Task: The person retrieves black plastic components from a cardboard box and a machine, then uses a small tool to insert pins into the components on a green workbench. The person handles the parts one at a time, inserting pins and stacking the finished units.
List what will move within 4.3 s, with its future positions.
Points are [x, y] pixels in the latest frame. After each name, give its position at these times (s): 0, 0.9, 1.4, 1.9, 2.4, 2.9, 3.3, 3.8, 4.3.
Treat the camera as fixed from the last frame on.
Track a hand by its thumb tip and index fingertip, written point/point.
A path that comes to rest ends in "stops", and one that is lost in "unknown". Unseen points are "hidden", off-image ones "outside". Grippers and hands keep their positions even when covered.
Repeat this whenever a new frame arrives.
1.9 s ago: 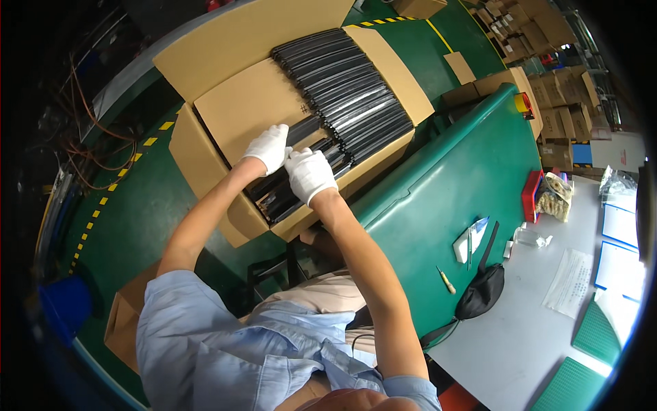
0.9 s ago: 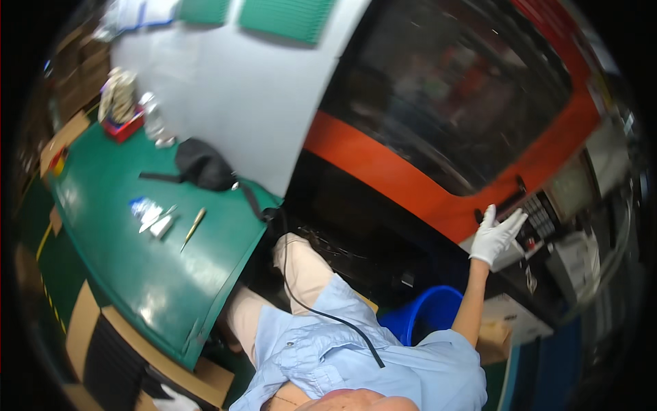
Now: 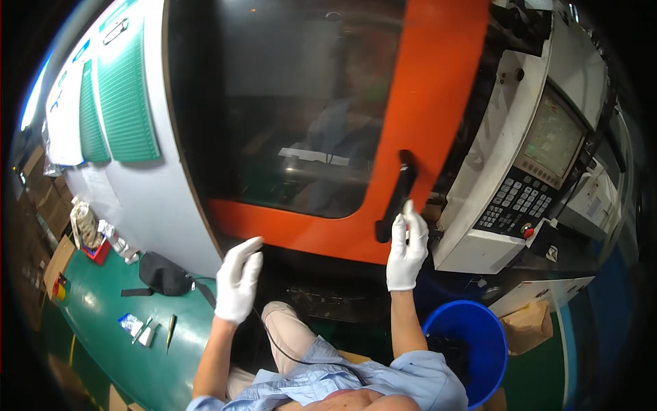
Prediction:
orange sliding machine door with window: [318, 123] [211, 95] [193, 93] [206, 123] [228, 166] [204, 124] [160, 172] [168, 196] [165, 206]
left hand: [259, 259]/[257, 242] [255, 191]/[249, 197] [237, 191]/[239, 205] [234, 194]/[239, 201] [227, 187]/[236, 204] [245, 185]/[246, 200] [223, 219]/[222, 223] [222, 210]/[223, 217] [225, 212]/[224, 218]
right hand: [394, 221]/[409, 204] [357, 75]/[354, 81] [361, 49]/[357, 49] [400, 53]/[396, 53] [459, 221]/[462, 209] [359, 64]/[360, 62] [342, 47]/[346, 47] [345, 50]/[350, 56] [343, 51]/[347, 54]

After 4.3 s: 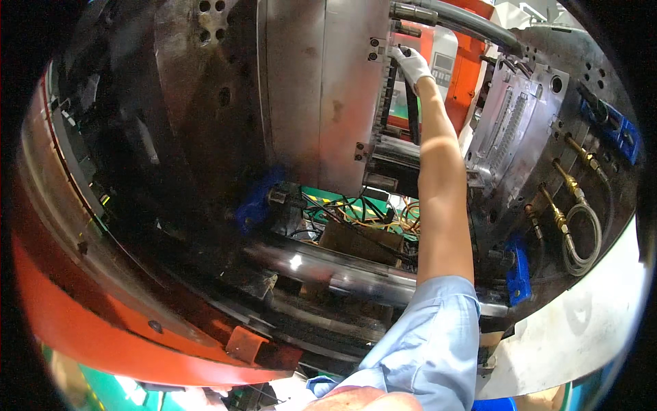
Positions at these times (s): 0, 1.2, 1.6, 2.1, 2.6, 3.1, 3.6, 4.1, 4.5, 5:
orange sliding machine door with window: [113, 334] [408, 268] [421, 280] [279, 339] stops
black plastic grille strip: [412, 105] hidden hidden outside outside outside stops
slim silver-green utility knife: [132, 391] [132, 391] [132, 391] [132, 391] [132, 391] [132, 391] [131, 387] [139, 371] [135, 386] [135, 386]
white sponge in clear and blue bag: [128, 385] [128, 385] [128, 385] [128, 385] [128, 385] [128, 385] [128, 385] [128, 385] [130, 385] [133, 405]
left hand: [182, 363]/[186, 356] outside outside/[507, 410] outside outside outside outside outside outside outside

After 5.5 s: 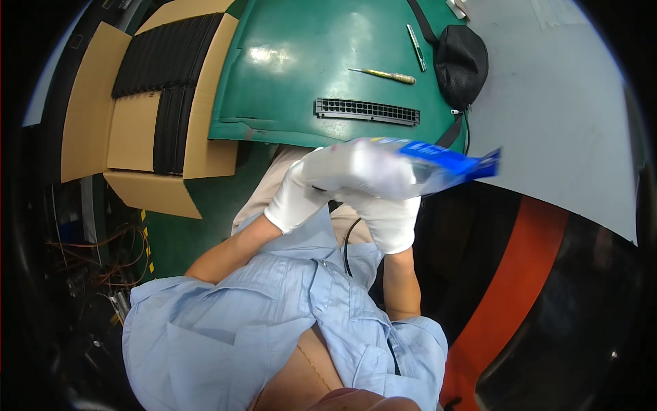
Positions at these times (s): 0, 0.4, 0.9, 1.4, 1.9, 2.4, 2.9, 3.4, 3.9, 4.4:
black plastic grille strip: [322, 174] [327, 180] [328, 179] [327, 177] [315, 185] [322, 193] [317, 183] [307, 176] [311, 173] [307, 167]
slim silver-green utility knife: [416, 47] [416, 47] [416, 47] [416, 47] [416, 47] [416, 47] [416, 47] [412, 41] [383, 21] [372, 31]
white sponge in clear and blue bag: [400, 170] [405, 142] [396, 145] [394, 147] [404, 126] [411, 139] [386, 55] [369, 19] stops
left hand: [344, 181]/[339, 157] [345, 186]/[339, 164] [346, 184]/[342, 162] [341, 185]/[341, 165] [340, 189]/[323, 189] [343, 191]/[328, 189] [341, 188]/[323, 181] [335, 177]/[315, 174] [339, 173]/[319, 170] [337, 173]/[318, 167]
right hand: [338, 191]/[360, 154] [347, 167]/[367, 152] [342, 184]/[370, 150] [351, 178]/[358, 161] [361, 145]/[381, 131] [371, 156]/[389, 142] [363, 77]/[383, 73] [399, 39]/[414, 43] [386, 31]/[391, 21] [392, 73]/[392, 69]

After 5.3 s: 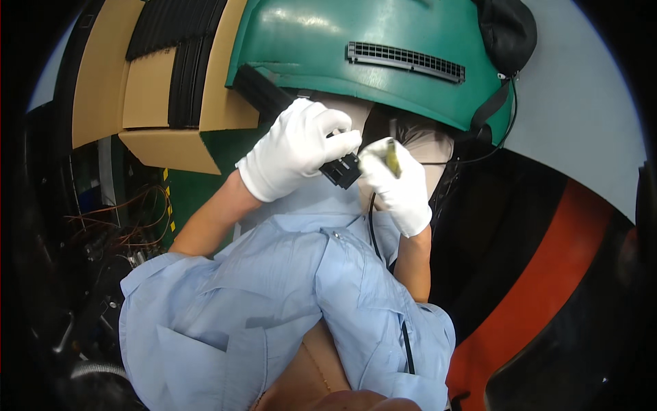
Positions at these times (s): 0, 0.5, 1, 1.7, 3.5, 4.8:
black plastic grille strip: [298, 126] [329, 122] [311, 135] [318, 155] [318, 173] [332, 175]
small yellow-handled scraper tool: [392, 154] [355, 202] [357, 177] [338, 193] [330, 224] [404, 125]
left hand: [335, 152]/[357, 140] [294, 87]/[305, 76] [338, 99]/[326, 113] [350, 117]/[330, 140] [309, 133]/[325, 170] [324, 134]/[334, 183]
right hand: [357, 163]/[364, 157] [330, 178]/[346, 175] [350, 188]/[356, 172] [338, 198]/[344, 192] [326, 225]/[338, 222] [372, 117]/[376, 103]

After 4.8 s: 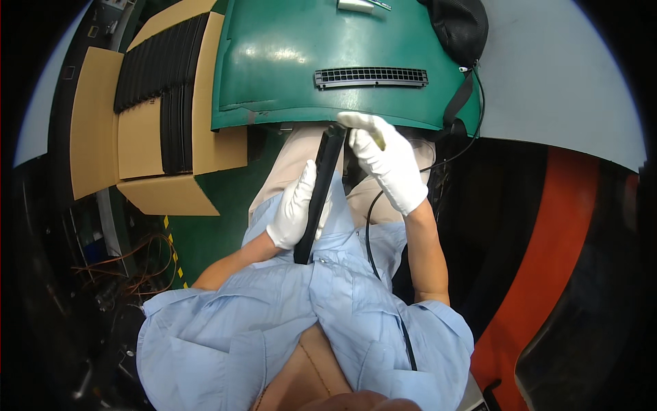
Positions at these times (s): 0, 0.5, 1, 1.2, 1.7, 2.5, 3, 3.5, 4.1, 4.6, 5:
black plastic grille strip: [319, 195] [323, 155] [311, 173] [315, 177] [319, 185] [314, 114] [298, 144] [297, 145] [300, 169] [314, 199] [321, 193]
small yellow-handled scraper tool: [374, 136] [358, 149] [338, 156] [341, 177] [344, 179] [377, 194] [321, 165] [319, 213] [322, 210] [344, 171] [376, 116]
left hand: [305, 159]/[323, 202] [301, 74]/[340, 106] [295, 118]/[315, 167] [303, 122]/[317, 172] [305, 130]/[319, 179] [240, 66]/[188, 53] [307, 95]/[324, 109] [309, 96]/[321, 114] [287, 121]/[304, 158] [298, 165]/[316, 200] [305, 168]/[323, 195]
right hand: [345, 135]/[347, 122] [317, 155]/[332, 99] [342, 158]/[346, 153] [355, 182]/[348, 175] [361, 185]/[356, 180] [340, 178]/[346, 170] [321, 165]/[327, 163] [323, 216]/[322, 211] [328, 213]/[324, 205] [344, 175]/[351, 170] [369, 117]/[372, 115]

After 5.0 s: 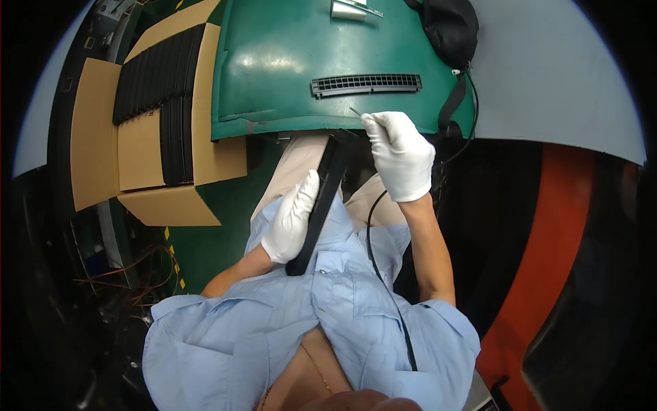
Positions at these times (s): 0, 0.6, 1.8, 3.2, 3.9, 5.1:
black plastic grille strip: [321, 200] [315, 181] [289, 186] [263, 68] stops
black plastic grille strip: [366, 84] [366, 84] [366, 84] [320, 112] [324, 147] [307, 150]
small yellow-handled scraper tool: [372, 123] [343, 168] [382, 166] [353, 144] [410, 185] [323, 190]
left hand: [305, 177]/[323, 202] [288, 134]/[320, 181] [250, 123]/[292, 184] [331, 76]/[342, 79] [345, 157]/[384, 148] [312, 123]/[324, 132]
right hand: [364, 125]/[367, 122] [345, 170]/[345, 158] [359, 171]/[357, 150] [325, 144]/[303, 134] [359, 186]/[362, 188] [333, 203]/[321, 187]

